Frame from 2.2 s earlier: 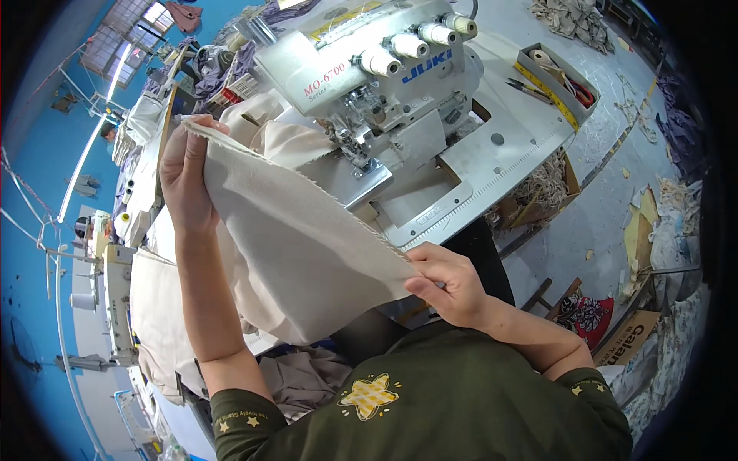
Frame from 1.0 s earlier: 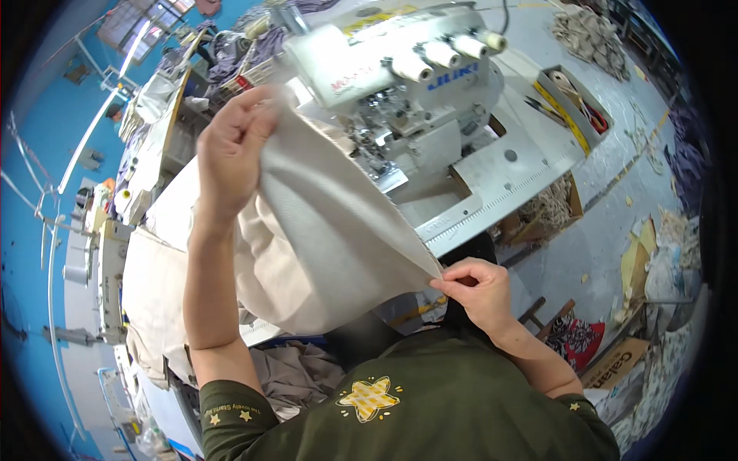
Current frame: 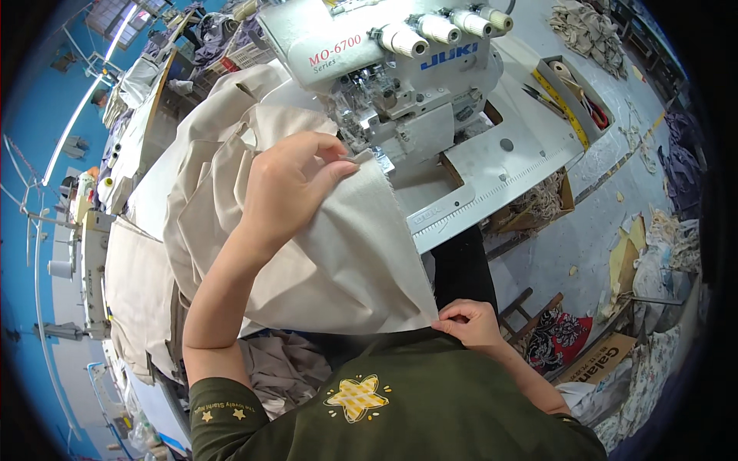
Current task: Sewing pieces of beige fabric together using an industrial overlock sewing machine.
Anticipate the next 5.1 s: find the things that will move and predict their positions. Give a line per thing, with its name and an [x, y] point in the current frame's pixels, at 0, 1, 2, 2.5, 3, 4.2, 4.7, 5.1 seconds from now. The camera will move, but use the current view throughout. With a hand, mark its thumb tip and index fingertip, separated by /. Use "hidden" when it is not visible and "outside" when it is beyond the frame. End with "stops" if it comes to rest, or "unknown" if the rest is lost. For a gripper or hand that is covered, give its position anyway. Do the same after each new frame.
beige fabric panel: [323, 248] [326, 249] [311, 213] [299, 184] [269, 162] [259, 162] [281, 130] [272, 131]
left hand: [348, 167]/[341, 156] [343, 167]/[345, 160] [279, 103]/[292, 90] [264, 73]/[267, 64] [338, 219]/[360, 189] [267, 253]/[249, 214] [268, 218]/[255, 188] [175, 297]/[176, 293]
right hand: [434, 325]/[439, 320] [437, 329]/[442, 323] [418, 273]/[424, 270] [388, 205]/[392, 196] [389, 189]/[397, 182] [407, 217]/[412, 215] [428, 207]/[428, 204] [426, 198]/[430, 195]

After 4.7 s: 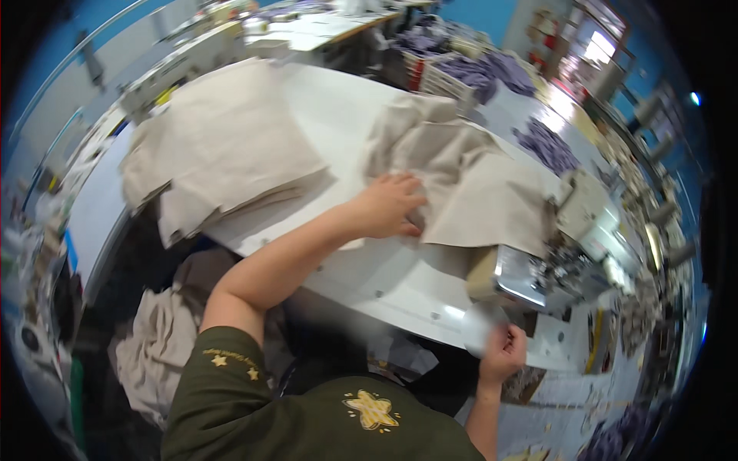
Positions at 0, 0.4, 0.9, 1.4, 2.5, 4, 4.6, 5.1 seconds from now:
beige fabric panel: [225, 138] [225, 138] [214, 144] [210, 133] [357, 264] [406, 301] [437, 294] [438, 301]
left hand: [410, 230]/[422, 201] [265, 187]/[268, 184] [249, 178]/[252, 179] [249, 173]/[252, 178] [322, 168]/[324, 160] [247, 152]/[253, 138] [489, 252]/[510, 229] [514, 285]/[519, 282]
right hand: [499, 328]/[502, 327] [503, 322]/[506, 323] [394, 311]/[396, 308] [291, 150]/[288, 162] [510, 365]/[513, 348] [555, 339]/[556, 330] [524, 299]/[522, 294] [449, 372]/[454, 369]

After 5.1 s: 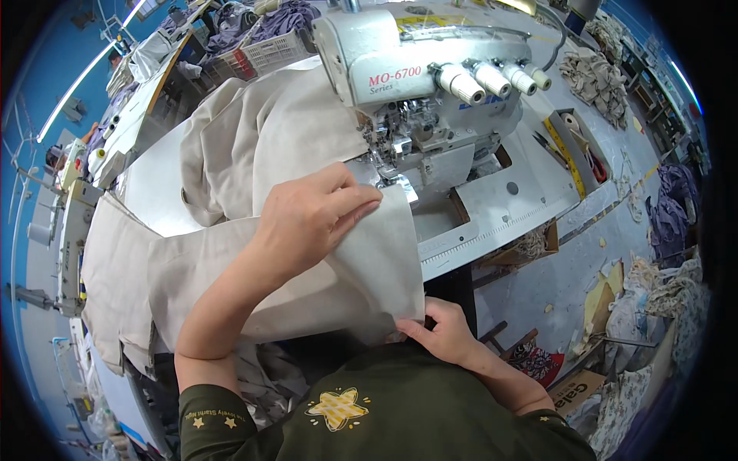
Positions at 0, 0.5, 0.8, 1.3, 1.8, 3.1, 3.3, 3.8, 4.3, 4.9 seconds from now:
beige fabric panel: [306, 282] [317, 270] [321, 276] [322, 260] [316, 226] [278, 264] [292, 258] [276, 241] [273, 236] [230, 217]
left hand: [368, 206]/[371, 198] [367, 191]/[366, 186] [366, 188]/[366, 183] [346, 161]/[351, 155] [306, 105]/[316, 98] [343, 206]/[363, 188] [337, 179]/[349, 165] [234, 224]/[223, 215] [229, 238]/[212, 213] [337, 244]/[333, 179]
right hand: [401, 322]/[410, 311] [418, 324]/[419, 320] [422, 330]/[421, 328] [424, 325]/[424, 324] [410, 279]/[409, 272] [399, 223]/[405, 209] [382, 261]/[402, 237] [414, 258]/[417, 252] [431, 233]/[430, 231] [390, 222]/[384, 209]

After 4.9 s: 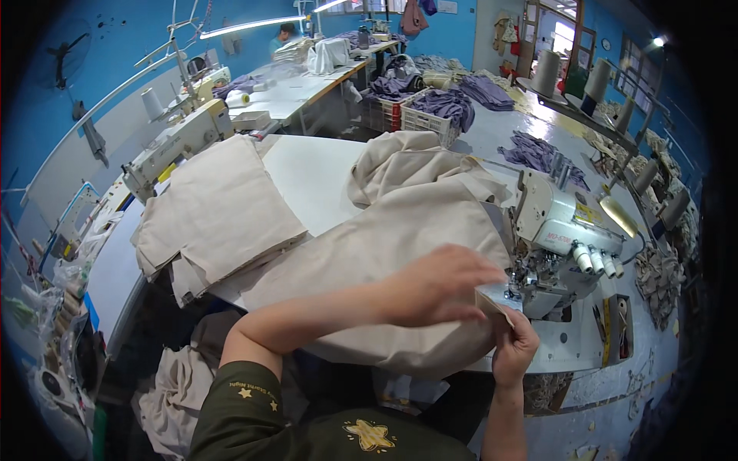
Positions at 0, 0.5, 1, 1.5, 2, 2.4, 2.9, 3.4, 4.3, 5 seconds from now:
beige fabric panel: [386, 248] [414, 260] [409, 311] [415, 313] [416, 319] [427, 317] [425, 316] [440, 302] [455, 292] [459, 258]
left hand: [472, 312]/[498, 273] [497, 305]/[499, 297] [497, 290]/[495, 286] [495, 291]/[492, 287] [491, 294]/[492, 289] [494, 290]/[497, 286] [486, 288]/[496, 285] [484, 260]/[493, 262] [486, 274]/[500, 258] [473, 315]/[494, 309]
right hand: [495, 318]/[496, 307] [501, 320]/[504, 306] [441, 383]/[445, 377] [434, 398]/[432, 395] [443, 407]/[447, 405] [455, 409]/[461, 406] [453, 408]/[459, 403] [468, 397]/[473, 396] [499, 319]/[502, 315] [500, 330]/[505, 313]

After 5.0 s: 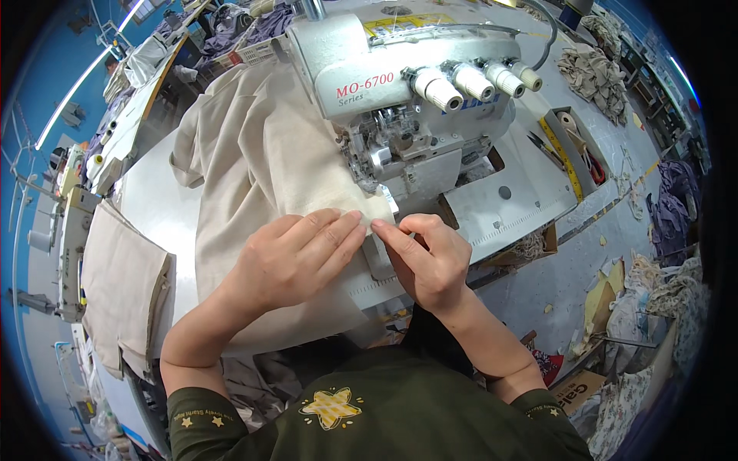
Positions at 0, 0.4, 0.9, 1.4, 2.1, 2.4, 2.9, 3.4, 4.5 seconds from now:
beige fabric panel: [271, 196] [250, 172] [263, 242] [294, 265] [256, 227] [315, 275] [312, 282] [319, 272] [312, 229]
left hand: [334, 249]/[358, 226] [322, 190]/[332, 169] [236, 219]/[227, 205] [247, 256]/[230, 226] [365, 256]/[373, 209] [352, 199]/[347, 188] [347, 206]/[340, 200] [346, 190]/[341, 182] [292, 122]/[289, 109]
right hand: [395, 239]/[381, 221] [358, 283]/[370, 259] [359, 308]/[370, 300] [437, 249]/[439, 240] [392, 238]/[388, 224] [394, 315]/[399, 294] [408, 351]/[408, 351] [415, 347]/[415, 343] [403, 308]/[401, 301]

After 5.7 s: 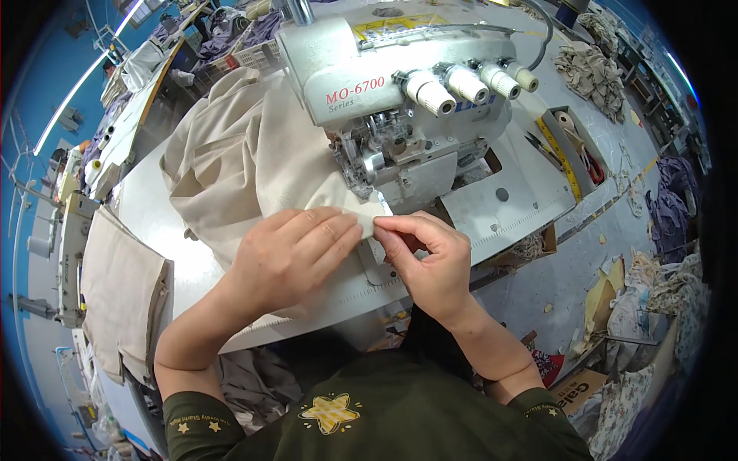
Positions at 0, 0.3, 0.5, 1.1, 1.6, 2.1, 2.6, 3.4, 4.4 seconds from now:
beige fabric panel: [265, 179] [250, 150] [235, 160] [254, 181] [268, 131] [261, 134] stops
beige fabric panel: [121, 286] [121, 286] [121, 286] [121, 286] [121, 286] [118, 285] [114, 288] [110, 304] [285, 287]
left hand: [330, 252]/[354, 227] [317, 200]/[334, 181] [314, 185]/[325, 166] [274, 285]/[267, 251] [251, 198]/[243, 182] [149, 302]/[148, 297] [143, 294]/[149, 292] [152, 335]/[153, 328] [217, 209]/[206, 189]
right hand: [382, 233]/[378, 220] [392, 244]/[391, 231] [395, 249]/[396, 239] [399, 250]/[398, 244] [412, 241]/[409, 234] [400, 245]/[400, 237] [199, 320]/[200, 311] [148, 259]/[156, 265] [479, 299]/[474, 285]

